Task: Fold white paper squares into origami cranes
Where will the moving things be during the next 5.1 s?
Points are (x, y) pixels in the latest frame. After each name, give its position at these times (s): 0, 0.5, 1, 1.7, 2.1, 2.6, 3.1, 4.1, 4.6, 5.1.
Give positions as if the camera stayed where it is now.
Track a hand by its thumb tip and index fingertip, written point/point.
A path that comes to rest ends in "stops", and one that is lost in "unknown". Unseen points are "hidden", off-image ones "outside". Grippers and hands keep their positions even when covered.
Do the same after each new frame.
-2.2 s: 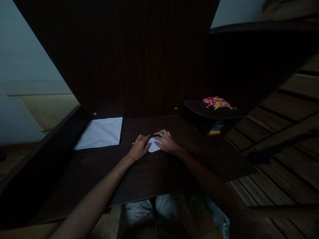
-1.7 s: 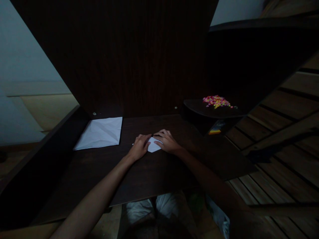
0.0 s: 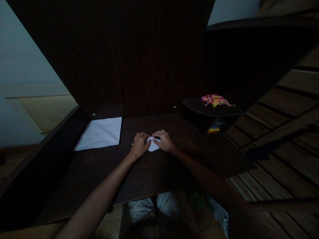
left hand: (150, 140)/(151, 138) (148, 140)/(151, 139) (149, 140)/(151, 140) (148, 143)/(151, 144) (150, 140)/(151, 139) (149, 141)/(151, 141) (148, 145)/(152, 146) (148, 146)/(151, 147) (148, 150)/(151, 145) (150, 151)/(151, 142)
right hand: (153, 140)/(151, 138) (153, 140)/(152, 140) (152, 140)/(152, 140) (156, 142)/(152, 144) (155, 141)/(150, 138) (154, 141)/(150, 140) (154, 146)/(151, 143) (154, 150)/(151, 136) (154, 149)/(151, 133) (154, 142)/(157, 138)

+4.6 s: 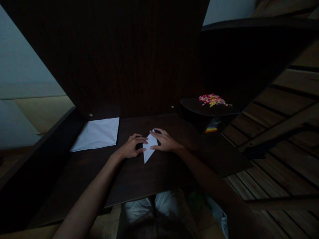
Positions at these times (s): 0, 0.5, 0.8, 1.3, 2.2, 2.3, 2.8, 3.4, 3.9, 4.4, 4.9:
left hand: (145, 150)/(148, 145) (147, 151)/(148, 142) (148, 151)/(148, 142) (152, 147)/(149, 143) (147, 142)/(148, 140) (146, 141)/(148, 140) (144, 141)/(148, 141) (143, 144)/(147, 146) (143, 145)/(147, 146) (142, 144)/(149, 137) (143, 144)/(152, 140)
right hand: (151, 149)/(149, 134) (152, 142)/(154, 138) (153, 141)/(155, 140) (154, 139)/(153, 137) (155, 141)/(151, 138) (154, 141)/(151, 138) (154, 141)/(150, 141) (157, 145)/(151, 146) (159, 144)/(152, 144) (157, 141)/(153, 141) (158, 142)/(154, 143)

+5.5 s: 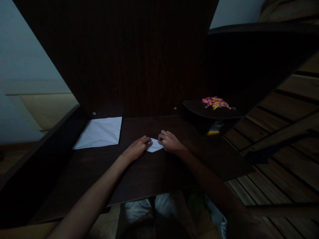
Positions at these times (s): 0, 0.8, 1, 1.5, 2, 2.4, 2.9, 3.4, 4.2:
left hand: (147, 146)/(154, 145) (152, 148)/(151, 139) (151, 148)/(151, 138) (151, 148)/(150, 134) (151, 147)/(153, 145) stops
right hand: (159, 143)/(159, 145) (163, 142)/(161, 142) (163, 142)/(158, 142) (159, 146)/(160, 144) (163, 143)/(160, 144) (165, 139)/(161, 140) (161, 142)/(158, 143) (157, 147)/(155, 148) (154, 151)/(155, 149)

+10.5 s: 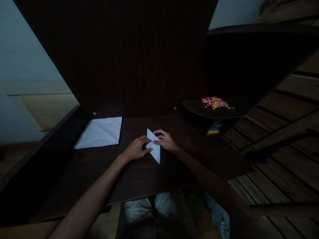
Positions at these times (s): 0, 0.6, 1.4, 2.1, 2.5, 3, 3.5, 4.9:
folded white origami paper: (154, 145) (154, 139) (150, 139) (151, 143) (152, 144) (149, 137) (149, 138) (155, 145)
left hand: (152, 149)/(152, 143) (156, 142)/(154, 137) (151, 139)/(148, 133) (153, 139)/(151, 139) (154, 140)/(151, 139) (148, 134)/(144, 132) (150, 136)/(140, 128) (153, 146)/(153, 146)
right hand: (153, 142)/(153, 134) (156, 133)/(150, 134) (154, 138)/(154, 134) (154, 138)/(151, 136) (154, 138)/(152, 138) (152, 140)/(152, 135) (153, 142)/(154, 139) (156, 141)/(153, 139)

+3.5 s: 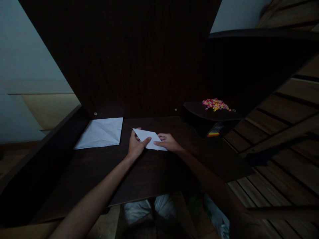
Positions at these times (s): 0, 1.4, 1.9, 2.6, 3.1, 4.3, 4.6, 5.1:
folded white origami paper: (150, 139) (156, 146) (155, 147) stops
left hand: (151, 137)/(140, 129) (154, 147)/(153, 147) (154, 147)/(155, 142) (154, 148)/(155, 148) (155, 148)/(155, 147) (153, 154)/(155, 145) (154, 148)/(155, 145) (154, 153)/(154, 140)
right hand: (153, 143)/(154, 140) (156, 142)/(153, 140) (158, 143)/(154, 143) (157, 146)/(159, 148) (156, 147)/(156, 144) (155, 146)/(153, 142) stops

